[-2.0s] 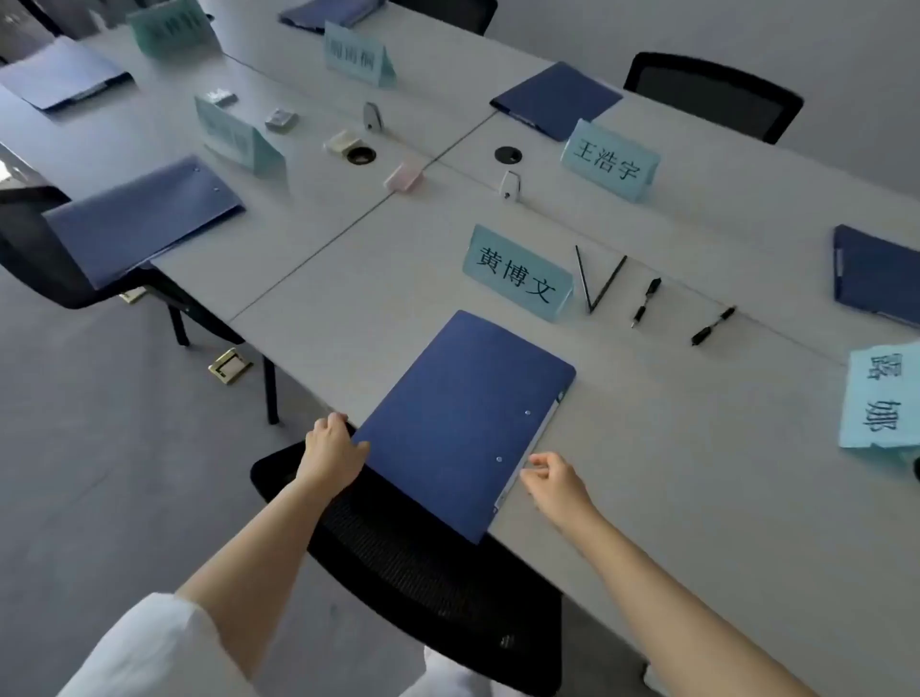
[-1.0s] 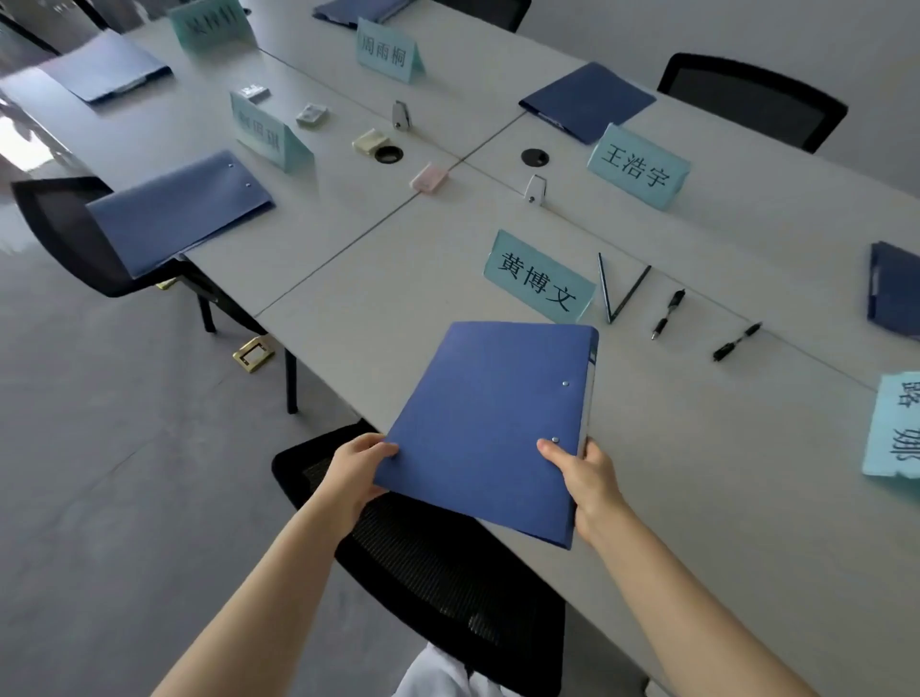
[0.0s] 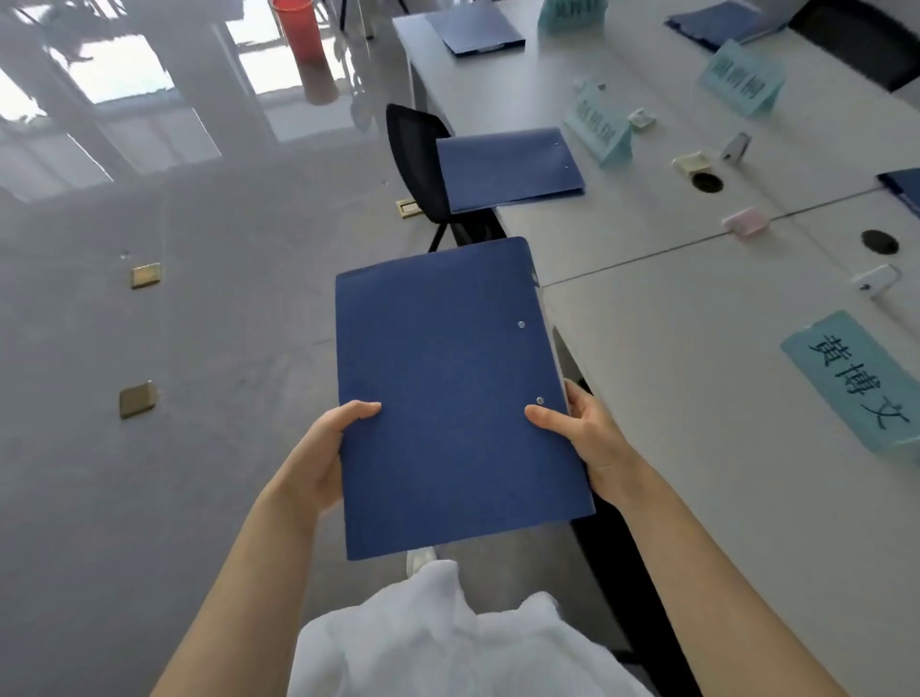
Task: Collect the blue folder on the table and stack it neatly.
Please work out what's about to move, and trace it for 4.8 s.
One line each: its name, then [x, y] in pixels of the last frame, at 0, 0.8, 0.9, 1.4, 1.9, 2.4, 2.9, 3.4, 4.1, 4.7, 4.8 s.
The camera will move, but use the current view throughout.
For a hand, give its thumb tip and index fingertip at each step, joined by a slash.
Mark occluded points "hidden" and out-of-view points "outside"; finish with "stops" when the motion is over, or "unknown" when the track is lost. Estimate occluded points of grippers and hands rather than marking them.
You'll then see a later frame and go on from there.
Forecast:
blue folder: [453, 400] [344, 187] [341, 170] [312, 133] [293, 115] [265, 91] [213, 28] hidden hidden hidden hidden
blue folder: [507, 168] [507, 168] [507, 168] [507, 168] [509, 153] [394, 82] [295, 71] [294, 24] outside outside outside
left hand: [384, 403]/[400, 402] [306, 193]/[320, 203] [303, 177]/[317, 187] [281, 138]/[294, 153] [265, 113]/[279, 131] [228, 72]/[254, 101] [217, 11]/[248, 52] outside outside outside outside
right hand: [524, 409]/[526, 386] [463, 196]/[457, 200] [466, 187]/[460, 191] [466, 176]/[471, 192] [465, 169]/[484, 164] [378, 101]/[385, 96] [333, 57]/[330, 47] outside outside outside outside

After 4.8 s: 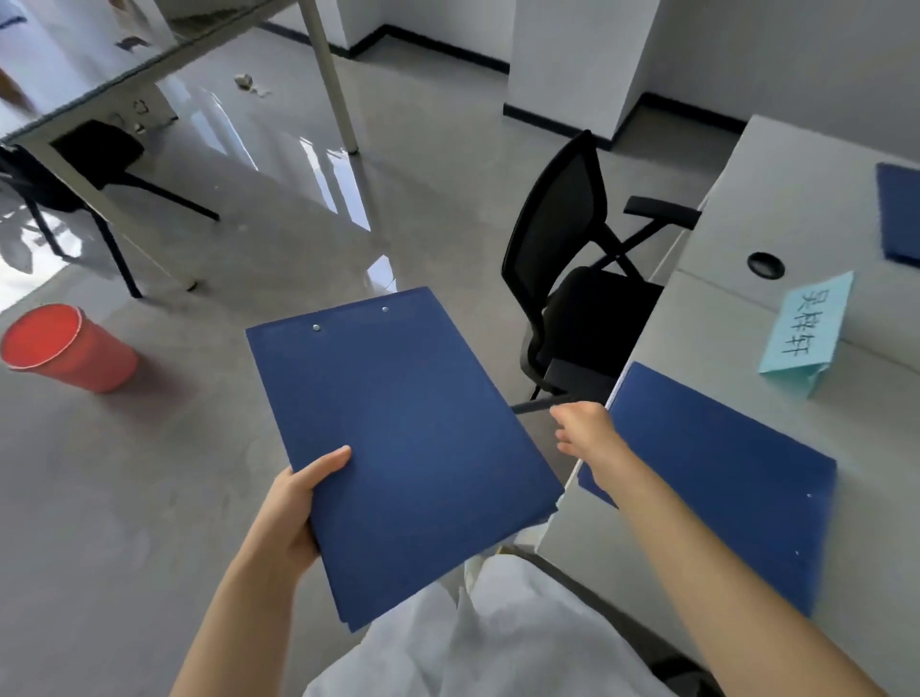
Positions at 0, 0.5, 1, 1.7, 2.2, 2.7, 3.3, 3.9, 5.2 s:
blue folder: [400, 447] [391, 337] [405, 310] [436, 266] [413, 236] hidden hidden hidden hidden
blue folder: [722, 479] [722, 479] [678, 482] [628, 274] [566, 147] [419, 149] [421, 87] [521, 36] [756, 9]
left hand: [356, 449]/[358, 437] [350, 299]/[359, 304] [372, 267]/[378, 274] [400, 227]/[407, 235] [398, 195]/[400, 205] [373, 127]/[384, 149] [381, 49]/[387, 56] outside outside
right hand: [556, 411]/[554, 421] [544, 437]/[604, 424] [564, 422]/[612, 400] [624, 285]/[644, 234] [594, 169]/[603, 128] [472, 158]/[481, 135] [500, 101]/[497, 100] outside/[560, 9] outside

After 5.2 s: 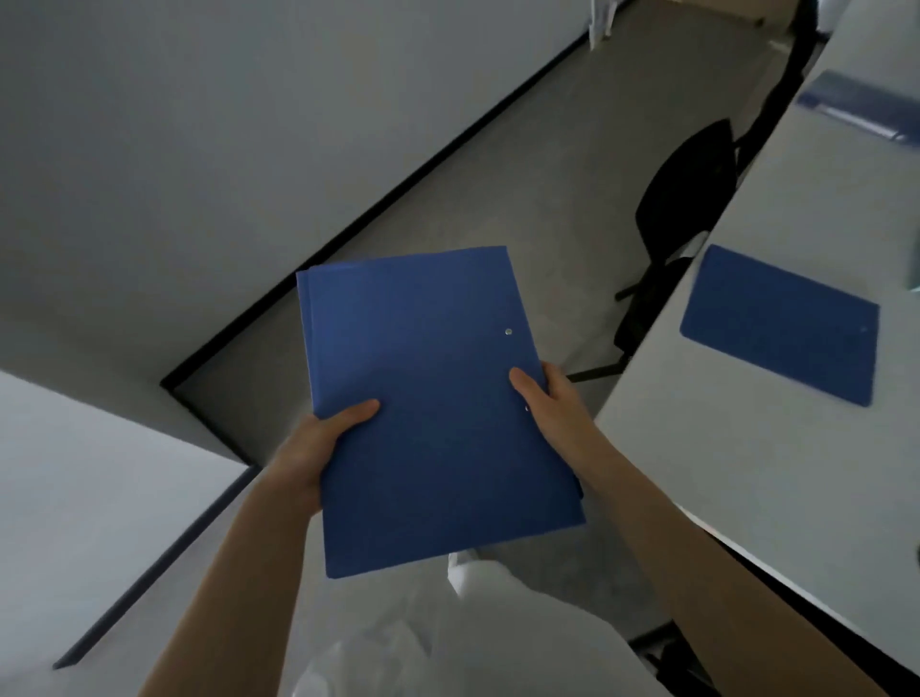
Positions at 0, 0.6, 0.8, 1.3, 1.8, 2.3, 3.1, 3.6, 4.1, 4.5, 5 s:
blue folder: [436, 408] [491, 188] [509, 135] [579, 106] [621, 100] [640, 90] [622, 6] outside hidden hidden hidden
blue folder: [783, 322] [783, 322] [783, 322] [790, 318] [760, 333] [773, 264] [666, 58] [646, 72] [645, 45] [660, 25] [714, 9]
left hand: [382, 401]/[380, 395] [463, 161]/[461, 173] [489, 111]/[485, 126] [568, 83]/[561, 97] [613, 80]/[608, 88] [634, 67]/[628, 80] outside/[635, 45] [624, 14]/[620, 32] outside outside outside
right hand: [510, 366]/[510, 367] [577, 190]/[568, 205] [611, 203]/[611, 216] [700, 242]/[742, 263] [672, 278]/[706, 270] [747, 200]/[777, 181] [634, 81]/[630, 50] [703, 51]/[720, 57] outside/[702, 4] outside outside

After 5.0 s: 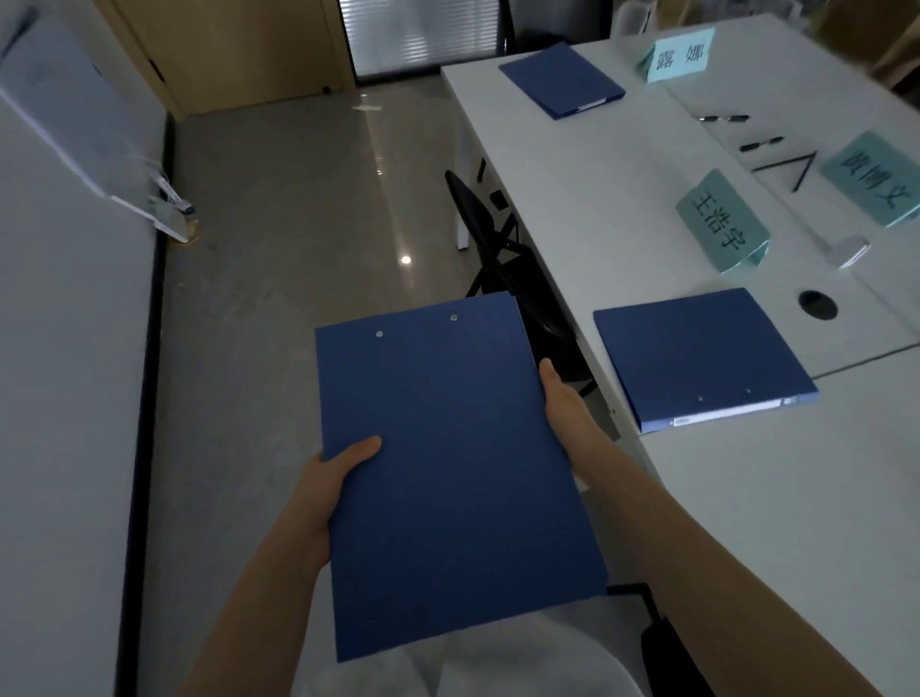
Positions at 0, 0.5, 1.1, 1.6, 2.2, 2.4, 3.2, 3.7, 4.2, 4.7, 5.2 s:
blue folder: [453, 471] [401, 317] [417, 244] [426, 249] [416, 247] [401, 251] hidden hidden hidden hidden hidden
blue folder: [701, 356] [705, 356] [673, 387] [672, 396] [636, 281] [558, 232] [344, 242] [286, 174] [322, 136] [349, 65] [365, 13]
left hand: [386, 442]/[383, 440] [356, 289]/[359, 301] [392, 211]/[393, 223] [409, 214]/[403, 224] [395, 211]/[391, 220] [375, 211]/[369, 224] [283, 175]/[284, 205] [224, 104]/[228, 127] [264, 56]/[272, 69] outside/[314, 6] outside
right hand: [543, 363]/[512, 386] [583, 335]/[600, 337] [554, 381]/[585, 373] [631, 423]/[633, 447] [613, 294]/[613, 294] [565, 255]/[560, 252] [413, 207]/[420, 214] [339, 124]/[359, 154] [349, 66]/[346, 97] [382, 1]/outside outside

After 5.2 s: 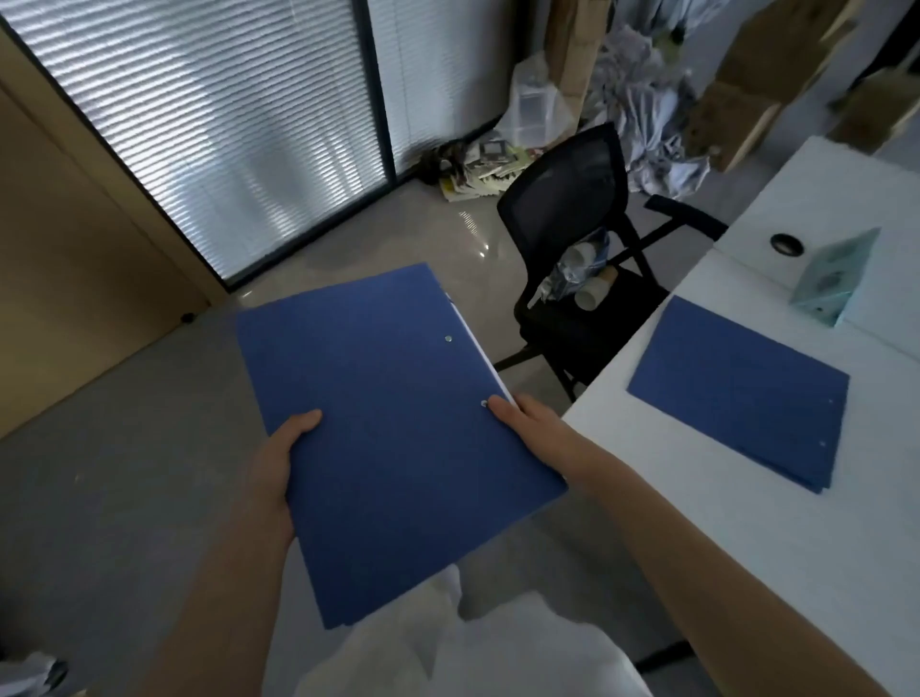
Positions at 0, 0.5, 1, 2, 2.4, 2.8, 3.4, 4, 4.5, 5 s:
blue folder: [392, 438] [405, 293] [464, 207] [484, 168] [491, 175] [503, 183] [471, 105] [408, 58] hidden hidden
blue folder: [742, 391] [742, 391] [742, 391] [671, 385] [676, 374] [676, 291] [538, 179] [472, 141] [454, 93] [519, 69]
left hand: [329, 411]/[336, 405] [364, 261]/[370, 263] [434, 173]/[439, 178] [468, 134]/[470, 142] [478, 140]/[482, 145] [491, 142]/[493, 155] [483, 124]/[485, 145] [418, 79]/[428, 108] [420, 19]/[429, 45] [498, 11]/[503, 28]
right hand: [489, 395]/[485, 404] [572, 342]/[566, 366] [620, 341]/[663, 342] [586, 355]/[577, 377] [601, 354]/[601, 356] [604, 257]/[622, 291] [584, 202]/[586, 187] [518, 86]/[515, 117] [480, 70]/[487, 87] [555, 31]/[557, 51]

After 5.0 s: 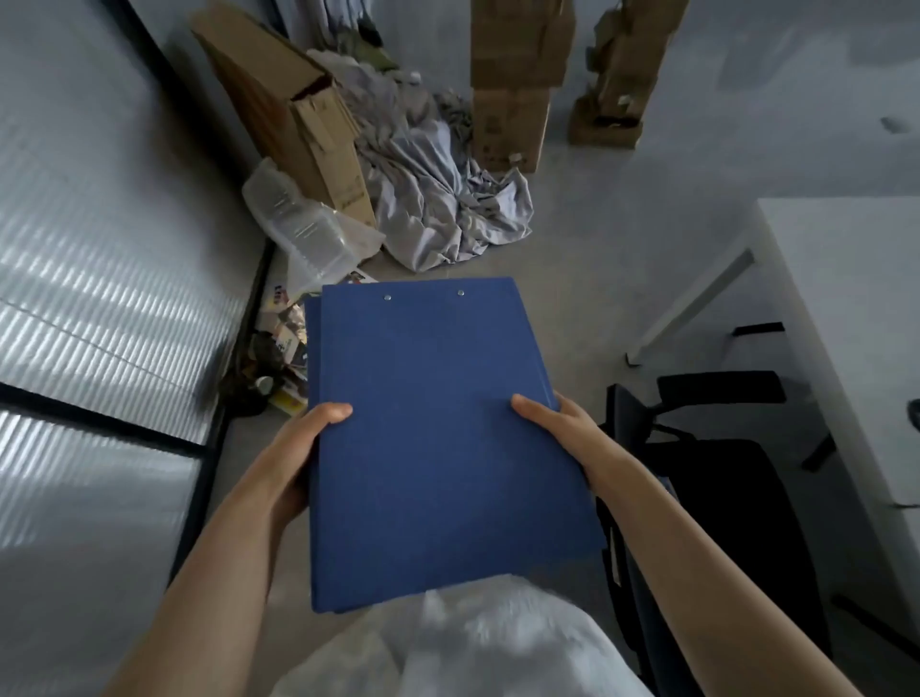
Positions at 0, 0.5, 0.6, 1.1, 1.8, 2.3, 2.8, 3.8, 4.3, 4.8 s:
blue folder: [446, 438] [444, 244] [446, 212] [534, 138] [701, 60] [794, 24] outside outside outside outside
left hand: [351, 409]/[368, 407] [398, 208]/[404, 220] [405, 173]/[410, 187] [508, 96]/[513, 112] [689, 20]/[687, 38] outside/[799, 3] outside outside outside outside
right hand: [511, 396]/[511, 393] [503, 241]/[517, 242] [504, 211]/[518, 217] [584, 140]/[593, 157] [752, 63]/[757, 79] [839, 24]/[839, 50] outside outside outside outside

